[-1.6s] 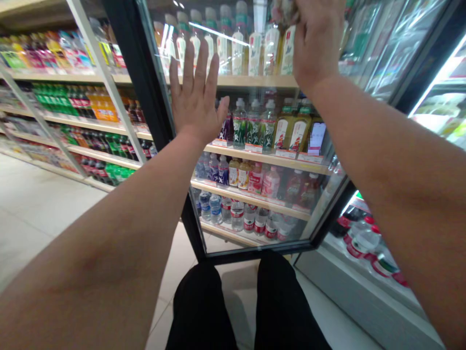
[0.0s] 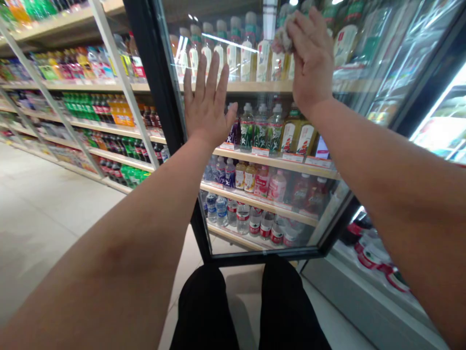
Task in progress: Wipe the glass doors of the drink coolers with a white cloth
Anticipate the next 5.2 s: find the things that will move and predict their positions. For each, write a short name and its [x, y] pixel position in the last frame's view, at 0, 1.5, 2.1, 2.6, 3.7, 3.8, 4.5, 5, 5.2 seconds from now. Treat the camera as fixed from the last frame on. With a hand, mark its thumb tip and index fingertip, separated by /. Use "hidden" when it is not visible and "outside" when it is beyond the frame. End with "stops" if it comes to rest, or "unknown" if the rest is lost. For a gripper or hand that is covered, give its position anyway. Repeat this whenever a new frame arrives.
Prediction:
white cloth: [288, 33] [271, 50] [281, 71] [292, 67] [274, 97] [281, 103] [284, 97] [337, 52] [332, 71]
left hand: [249, 111]/[231, 63] [247, 109]/[231, 64] [242, 108]/[230, 63] [238, 106]/[231, 61] [234, 106]/[227, 66] stops
right hand: [292, 49]/[285, 29] [276, 66]/[265, 49] [285, 77]/[270, 66] [299, 64]/[286, 61] [281, 105]/[265, 98] [288, 108]/[276, 100] [293, 102]/[281, 88] [337, 62]/[340, 33] [319, 91]/[328, 61]

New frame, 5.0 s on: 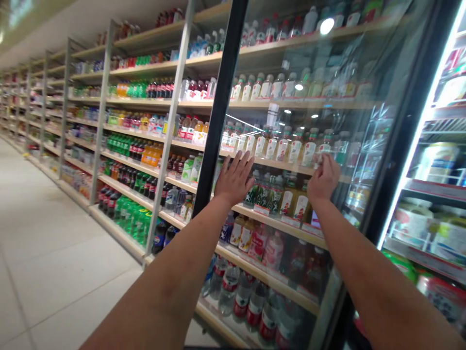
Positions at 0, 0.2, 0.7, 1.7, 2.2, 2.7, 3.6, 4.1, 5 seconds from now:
white cloth: [320, 161] [319, 171] [297, 136] [290, 179] [248, 261] [273, 231] [294, 270] [339, 208] [356, 214]
left hand: [253, 178]/[253, 158] [254, 179]/[254, 158] [253, 179]/[253, 159] [238, 218]/[238, 199] stops
right hand: [321, 167]/[321, 153] [312, 180]/[315, 165] [299, 146]/[297, 129] [291, 192]/[289, 175] [254, 276]/[242, 272] [281, 242]/[271, 230] [302, 284]/[287, 275] [344, 221]/[338, 207] [360, 229]/[362, 212]

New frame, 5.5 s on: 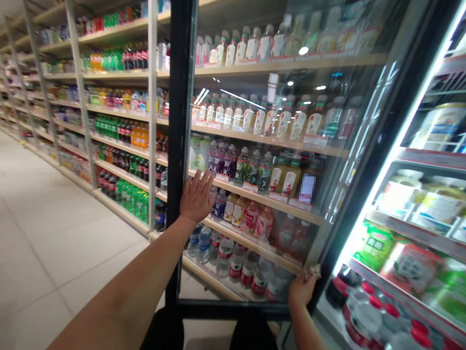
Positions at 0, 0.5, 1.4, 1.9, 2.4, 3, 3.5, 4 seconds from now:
white cloth: [313, 272] [323, 220] [251, 187] [337, 182] [297, 162] [230, 183] [282, 134] [310, 156]
right hand: [305, 273]/[309, 263] [315, 226]/[328, 216] [257, 199]/[246, 190] [326, 192]/[340, 182] [288, 170]/[296, 158] [232, 199]/[221, 186] [279, 148]/[279, 134] [299, 164]/[307, 153]

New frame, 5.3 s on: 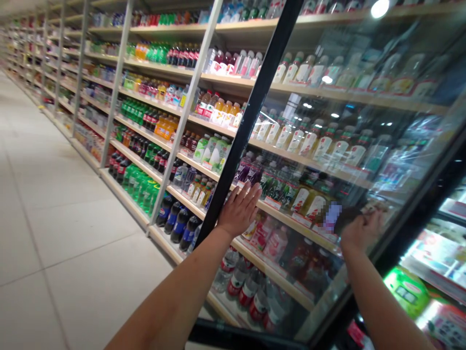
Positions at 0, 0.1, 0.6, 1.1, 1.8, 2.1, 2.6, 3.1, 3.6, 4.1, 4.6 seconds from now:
white cloth: [374, 208] [349, 200] [286, 214] [296, 156] [297, 159] [298, 158] [326, 163] [320, 188] [318, 209] [344, 199] [345, 212]
right hand: [361, 215]/[368, 204] [338, 212]/[346, 199] [284, 229]/[272, 219] [299, 170]/[290, 154] [295, 174]/[288, 155] [297, 176]/[289, 159] [320, 178]/[319, 163] [315, 201]/[315, 186] [314, 223]/[310, 211] [334, 216]/[336, 201] [338, 223]/[343, 209]

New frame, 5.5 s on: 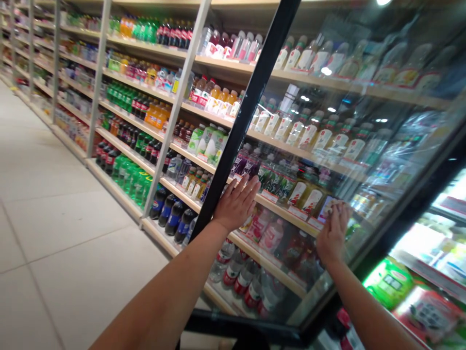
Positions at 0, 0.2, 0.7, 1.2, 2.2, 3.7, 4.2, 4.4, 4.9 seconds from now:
white cloth: [338, 208] [336, 199] [332, 186] [293, 185] [275, 146] [286, 165] [282, 148] [282, 147] [287, 168]
left hand: [254, 202]/[259, 184] [254, 202]/[259, 183] [254, 202]/[259, 183] [254, 201]/[258, 183] [268, 165]/[280, 158] [278, 174]/[296, 171] [274, 163]/[292, 161] [274, 166]/[292, 162] [272, 175]/[293, 174]
right hand: [330, 217]/[336, 202] [327, 213]/[331, 198] [320, 204]/[323, 187] [287, 202]/[286, 185] [289, 220]/[300, 206] [331, 204]/[345, 189] stops

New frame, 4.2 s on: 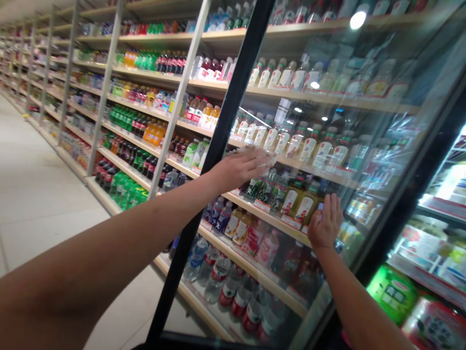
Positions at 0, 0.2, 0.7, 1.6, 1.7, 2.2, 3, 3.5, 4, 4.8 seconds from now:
white cloth: [260, 158] [260, 158] [268, 178] [270, 192] [274, 181] [283, 165] [271, 187] [254, 171] [246, 159] [265, 168]
left hand: [254, 173]/[271, 170] [254, 177]/[272, 171] [254, 185]/[274, 183] [259, 194]/[276, 195] [260, 189]/[277, 190] [269, 182]/[287, 181] [262, 194]/[277, 193] [249, 188]/[260, 183] [243, 179]/[253, 173] [260, 182]/[272, 176]

